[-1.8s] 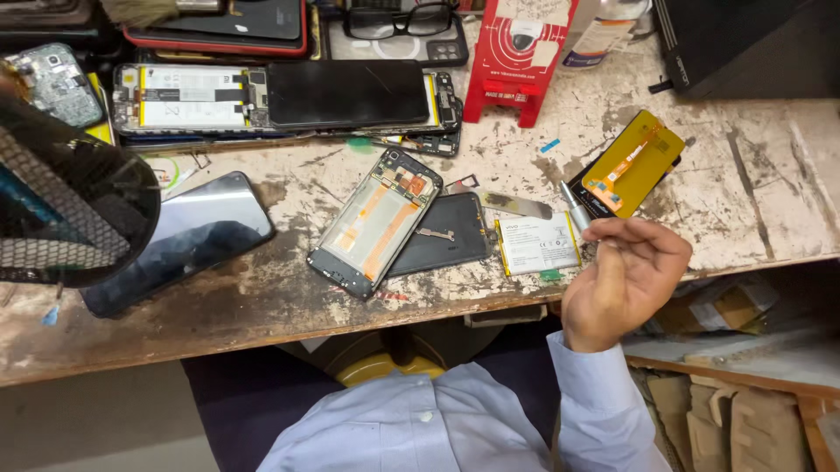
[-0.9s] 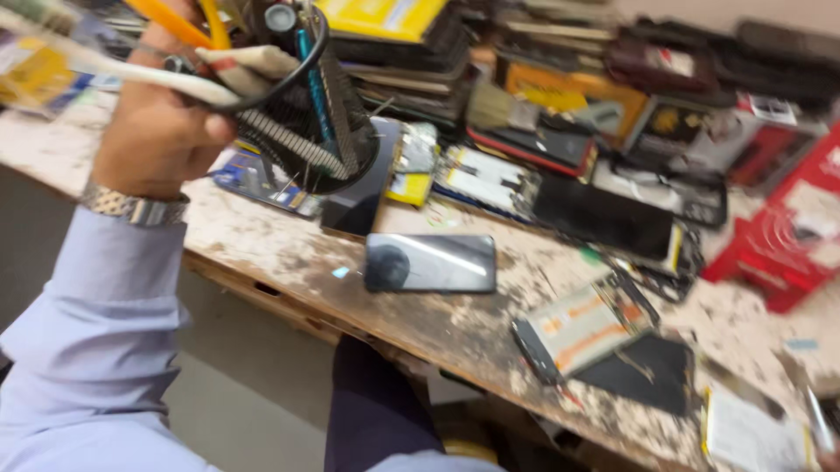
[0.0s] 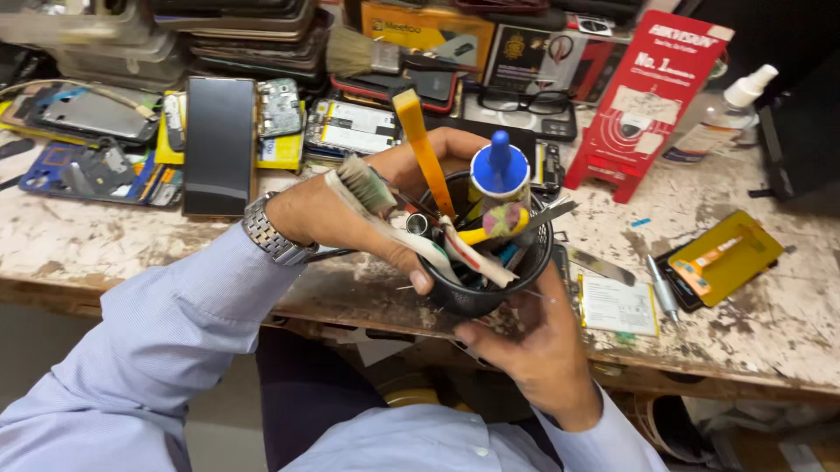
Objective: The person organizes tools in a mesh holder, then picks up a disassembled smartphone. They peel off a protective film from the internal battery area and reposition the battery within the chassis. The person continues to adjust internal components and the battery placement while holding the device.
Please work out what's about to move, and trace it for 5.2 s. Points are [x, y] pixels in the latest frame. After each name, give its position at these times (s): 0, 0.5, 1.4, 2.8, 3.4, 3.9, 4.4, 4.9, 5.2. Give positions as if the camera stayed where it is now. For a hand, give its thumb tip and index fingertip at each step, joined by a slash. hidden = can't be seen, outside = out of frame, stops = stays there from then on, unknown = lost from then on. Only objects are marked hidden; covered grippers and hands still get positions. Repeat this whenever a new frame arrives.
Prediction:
black mesh tool holder: [483, 252] [500, 242] [515, 239] [486, 288] [485, 264] [485, 250] [438, 242] [467, 248] [464, 246]
yellow glue tube with blue cap: [499, 194] [529, 145] [577, 140] [535, 246] [512, 214] [510, 195] [465, 192] [515, 226] [507, 215]
left hand: [421, 290]/[495, 156] [453, 240]/[489, 118] [432, 247]/[448, 203] [450, 219]/[469, 201] [387, 209]/[405, 176] [468, 310]/[435, 180] [422, 294]/[417, 163] [439, 299]/[466, 178] [433, 299]/[464, 179]
right hand: [459, 332]/[498, 239] [468, 300]/[504, 216] [490, 302]/[505, 237] [466, 335]/[477, 285] [456, 313]/[490, 253] [452, 301]/[494, 232] [489, 321]/[515, 240] [487, 267]/[515, 173] [503, 227]/[520, 166]

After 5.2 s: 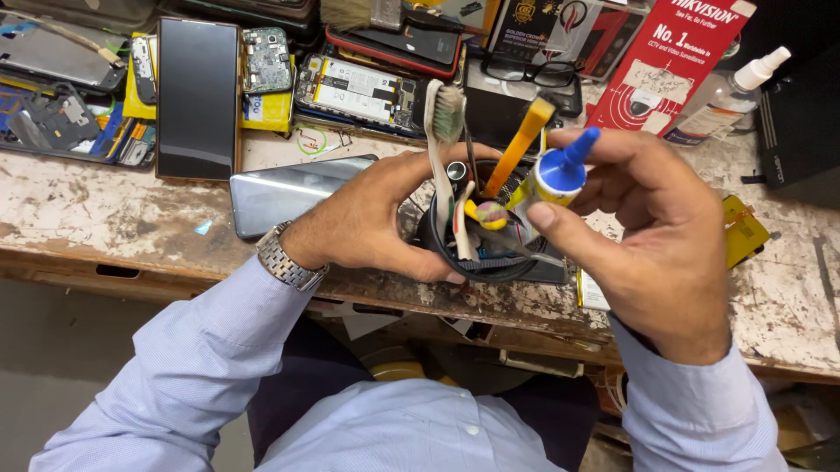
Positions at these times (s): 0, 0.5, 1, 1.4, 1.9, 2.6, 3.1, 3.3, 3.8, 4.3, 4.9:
black mesh tool holder: [486, 226] [478, 230] [473, 241] [485, 240] [488, 214] [472, 190] [476, 192] [479, 202] [516, 164] [490, 169] [431, 169]
yellow glue tube with blue cap: [545, 194] [554, 207] [569, 229] [581, 240] [560, 172] [470, 72] [478, 68] [479, 76] [553, 85] [489, 110] [413, 84]
left hand: [449, 280]/[490, 152] [439, 277]/[487, 158] [449, 288]/[504, 167] [453, 293]/[510, 168] [458, 274]/[487, 145] [454, 186]/[460, 130] [455, 189]/[462, 127] [430, 191]/[460, 107] [437, 147]/[442, 61] [477, 204]/[445, 76] [379, 158]/[418, 56]
right hand: [539, 208]/[564, 141] [554, 230]/[591, 160] [583, 266]/[637, 205] [590, 285]/[650, 229] [578, 222]/[627, 154] [545, 206]/[531, 175] [533, 224]/[520, 175] [526, 260]/[491, 184] [504, 238]/[533, 162] [444, 239]/[555, 166] [466, 257]/[521, 196]

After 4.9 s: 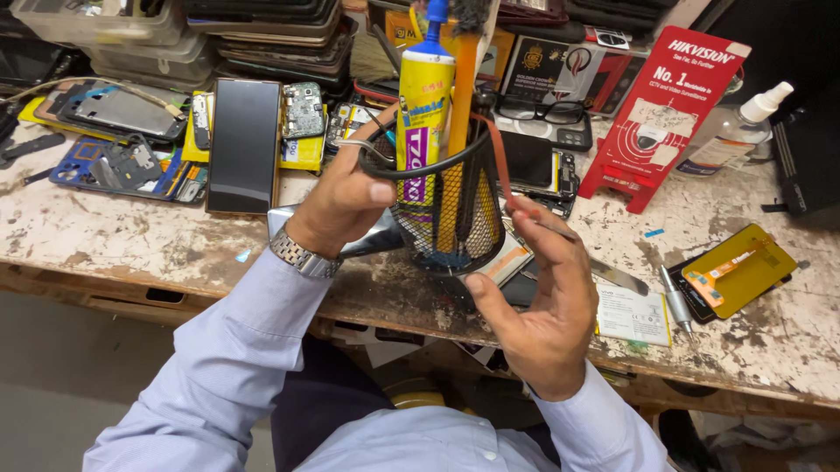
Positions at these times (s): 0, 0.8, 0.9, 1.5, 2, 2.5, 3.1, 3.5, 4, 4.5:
black mesh tool holder: [440, 197] [448, 230] [470, 229] [498, 211] [471, 198] [469, 209] [429, 182] hidden outside hidden
yellow glue tube with blue cap: [423, 125] [380, 158] [407, 147] [430, 106] [417, 86] [418, 83] [402, 75] hidden hidden hidden
left hand: [391, 187]/[430, 101] [384, 250]/[439, 134] [405, 229]/[437, 124] [446, 204]/[453, 132] [443, 206]/[446, 140] [428, 226]/[435, 146] [426, 221]/[404, 98] outside outside outside
right hand: [471, 276]/[519, 219] [455, 308]/[491, 217] [458, 298]/[518, 216] [464, 266]/[556, 215] [445, 277]/[536, 219] [442, 282]/[529, 239] [447, 286]/[498, 237] [505, 311]/[532, 277] [476, 326]/[514, 294] [492, 312]/[535, 283]

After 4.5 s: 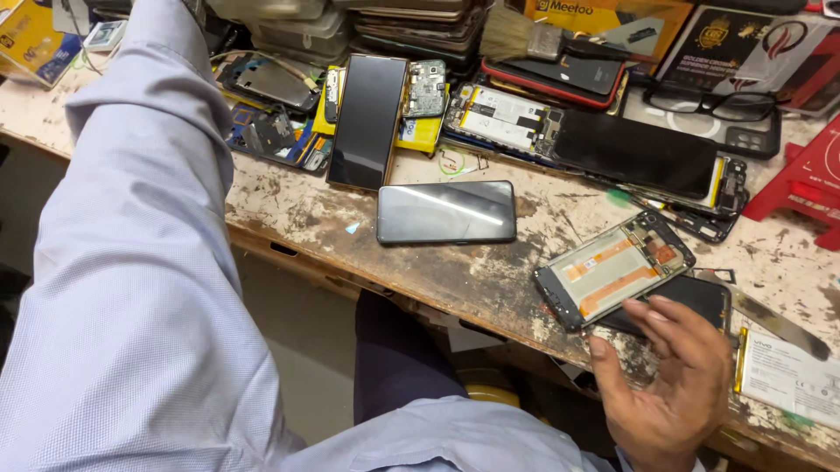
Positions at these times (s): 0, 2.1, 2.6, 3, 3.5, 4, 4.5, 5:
opened phone chassis with orange flex cables: [614, 269] [614, 269] [614, 269] [614, 269] [614, 269] [614, 269] [632, 277] [616, 275]
left hand: [171, 9]/outside outside outside outside outside [348, 92]/[335, 62] [593, 324]/[576, 227] [588, 328]/[582, 234]
right hand: [594, 336]/[656, 314] [589, 344]/[604, 342] [570, 320]/[588, 322] [571, 321]/[589, 324] [583, 344]/[601, 343] [579, 343]/[597, 342] [574, 359]/[594, 359] [586, 360]/[602, 358]

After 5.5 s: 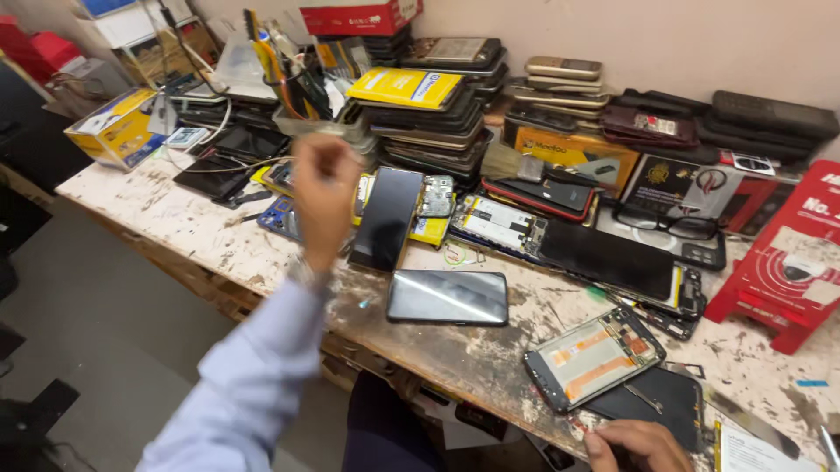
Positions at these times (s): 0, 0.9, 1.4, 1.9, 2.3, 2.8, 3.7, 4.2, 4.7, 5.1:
opened phone chassis with orange flex cables: [595, 358] [595, 358] [595, 358] [595, 358] [595, 358] [595, 358] [595, 358] [595, 358] [619, 389] [608, 393]
small thin metal blade: hidden hidden hidden hidden hidden hidden [486, 303] outside outside outside
left hand: [353, 158]/[346, 155] [321, 79]/[263, 78] [311, 83]/[268, 82] [302, 127]/[283, 127] [302, 138]/[288, 133] [300, 145]/[288, 141] [501, 330]/[496, 299] outside/[642, 447] [610, 371]/[595, 346] [598, 362]/[598, 349]
right hand: [596, 428]/[609, 431] [593, 442]/[608, 447] [595, 440]/[610, 444] [595, 437]/[611, 442] [597, 440]/[613, 443] [592, 439]/[607, 442] [588, 428]/[595, 414] outside outside outside

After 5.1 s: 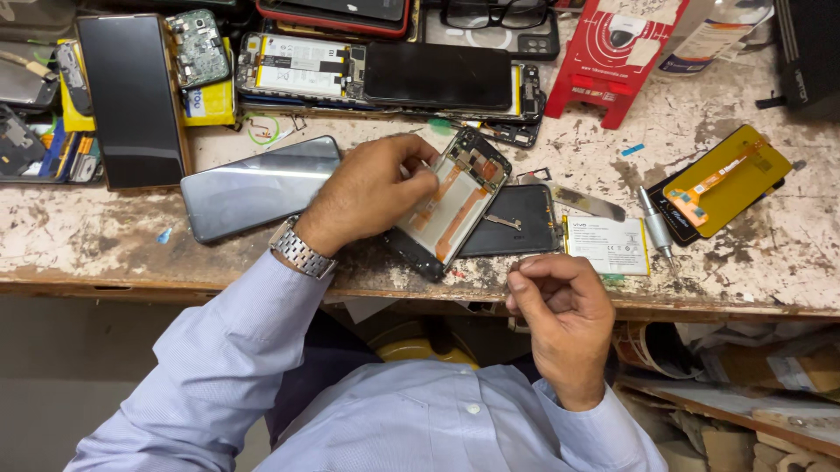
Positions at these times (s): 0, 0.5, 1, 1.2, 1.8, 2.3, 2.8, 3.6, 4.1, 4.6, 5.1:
small thin metal blade: [516, 265] [535, 252] [490, 241] [462, 229] [425, 215] [418, 214] [416, 215] [474, 211] [473, 213] [447, 212] [432, 212]
left hand: [430, 177]/[431, 161] [426, 222]/[420, 175] [424, 232]/[426, 185] [424, 233]/[431, 187] [416, 225]/[434, 192] [408, 209]/[435, 191] [405, 208]/[431, 185] [404, 205]/[430, 181] [401, 207]/[429, 188] [427, 226]/[433, 180] [432, 237]/[437, 183]
right hand: [516, 281]/[530, 270] [542, 258]/[555, 237] [500, 247]/[507, 231] [473, 240]/[478, 221] [436, 230]/[436, 208] [429, 229]/[428, 210] [427, 231]/[425, 215] [488, 216]/[485, 200] [482, 220]/[486, 205] [458, 222]/[460, 210] [447, 219]/[446, 208]

